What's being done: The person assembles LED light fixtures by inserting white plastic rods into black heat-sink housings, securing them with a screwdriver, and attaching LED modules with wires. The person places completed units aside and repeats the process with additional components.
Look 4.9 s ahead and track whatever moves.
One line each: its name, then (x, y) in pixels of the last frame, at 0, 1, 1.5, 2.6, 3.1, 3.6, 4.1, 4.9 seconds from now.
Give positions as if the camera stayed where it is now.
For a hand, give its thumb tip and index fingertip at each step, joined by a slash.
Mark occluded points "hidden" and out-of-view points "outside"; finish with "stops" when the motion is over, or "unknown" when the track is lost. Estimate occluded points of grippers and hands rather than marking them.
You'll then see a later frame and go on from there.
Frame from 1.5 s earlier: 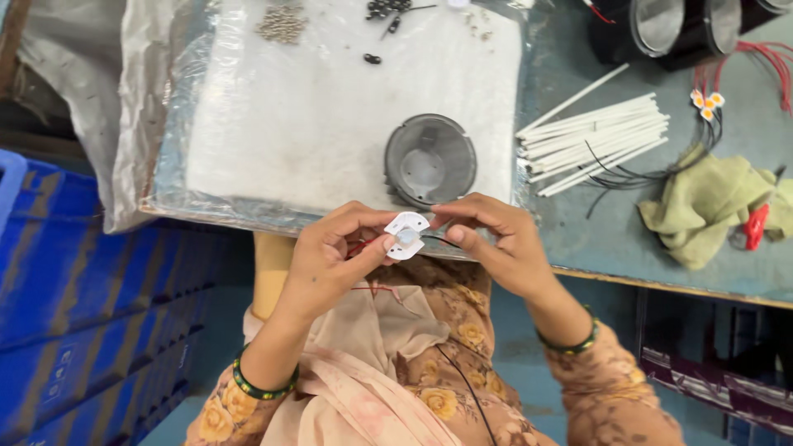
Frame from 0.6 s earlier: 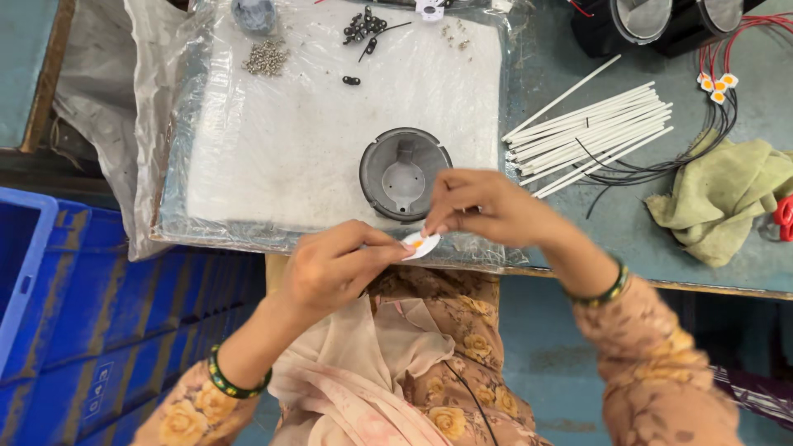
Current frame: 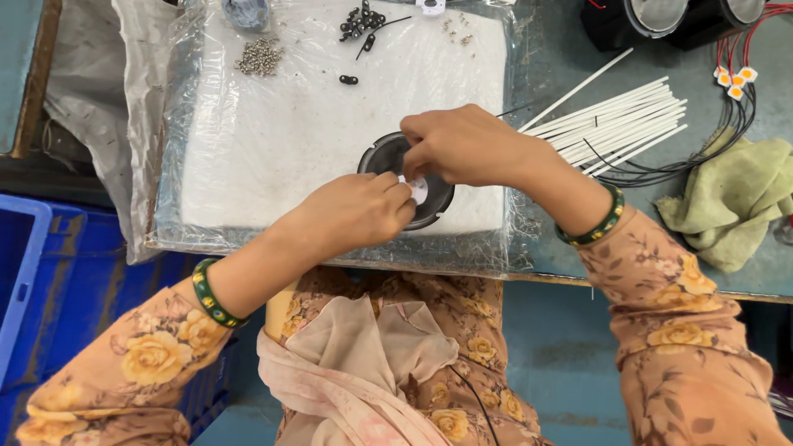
white LED module with red and black wires: (415, 188) (413, 187) (405, 191) (417, 219) (418, 219) (416, 219) (418, 217) (426, 209)
round black heat-sink housing: (405, 181) (405, 181) (405, 181) (421, 209) (421, 209) (421, 211) (422, 208) (421, 201)
left hand: (389, 213)/(392, 208) (388, 206)/(391, 204) (418, 270)/(401, 207) (395, 250)/(404, 237) (397, 251)/(406, 241) (396, 250)/(404, 240) (405, 249)/(411, 238) (413, 233)/(424, 225)
right hand: (422, 176)/(417, 176) (418, 167)/(416, 160) (453, 225)/(408, 121) (416, 263)/(460, 180) (413, 264)/(461, 179) (417, 259)/(459, 179) (440, 262)/(469, 171) (483, 63)/(488, 59)

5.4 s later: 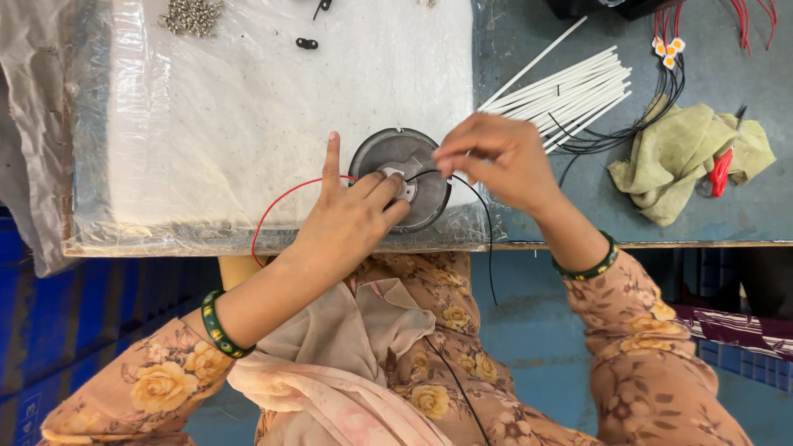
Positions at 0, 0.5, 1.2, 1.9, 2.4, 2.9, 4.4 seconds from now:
small silver screw: (436, 165) hidden hidden hidden hidden (409, 190) (409, 190)
green electric screwdriver: hidden hidden hidden hidden hidden (577, 37) (593, 90)
left hand: (383, 211)/(394, 202) (385, 208)/(395, 203) (387, 209)/(397, 202) (383, 210)/(398, 197) (380, 216)/(403, 186) (377, 226)/(399, 195) (378, 220)/(401, 197)
right hand: (446, 162)/(440, 156) (416, 196)/(416, 186) (420, 195)/(419, 187) (415, 102)/(424, 81) unknown

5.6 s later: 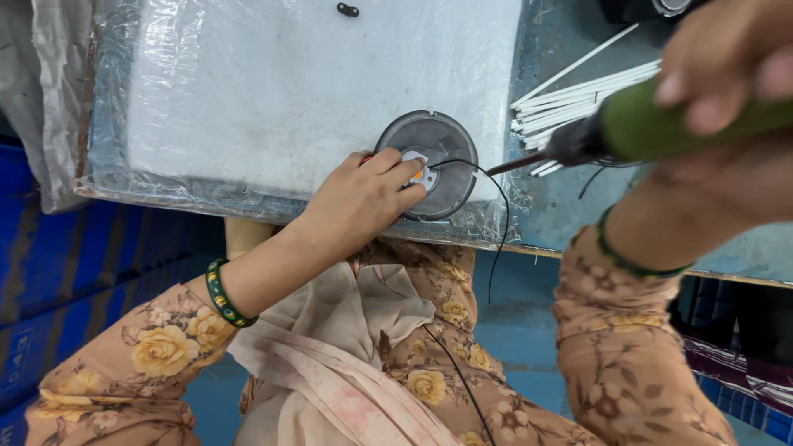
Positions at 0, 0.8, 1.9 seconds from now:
left hand: (399, 202)/(415, 188) (380, 215)/(394, 137) (396, 225)/(387, 145)

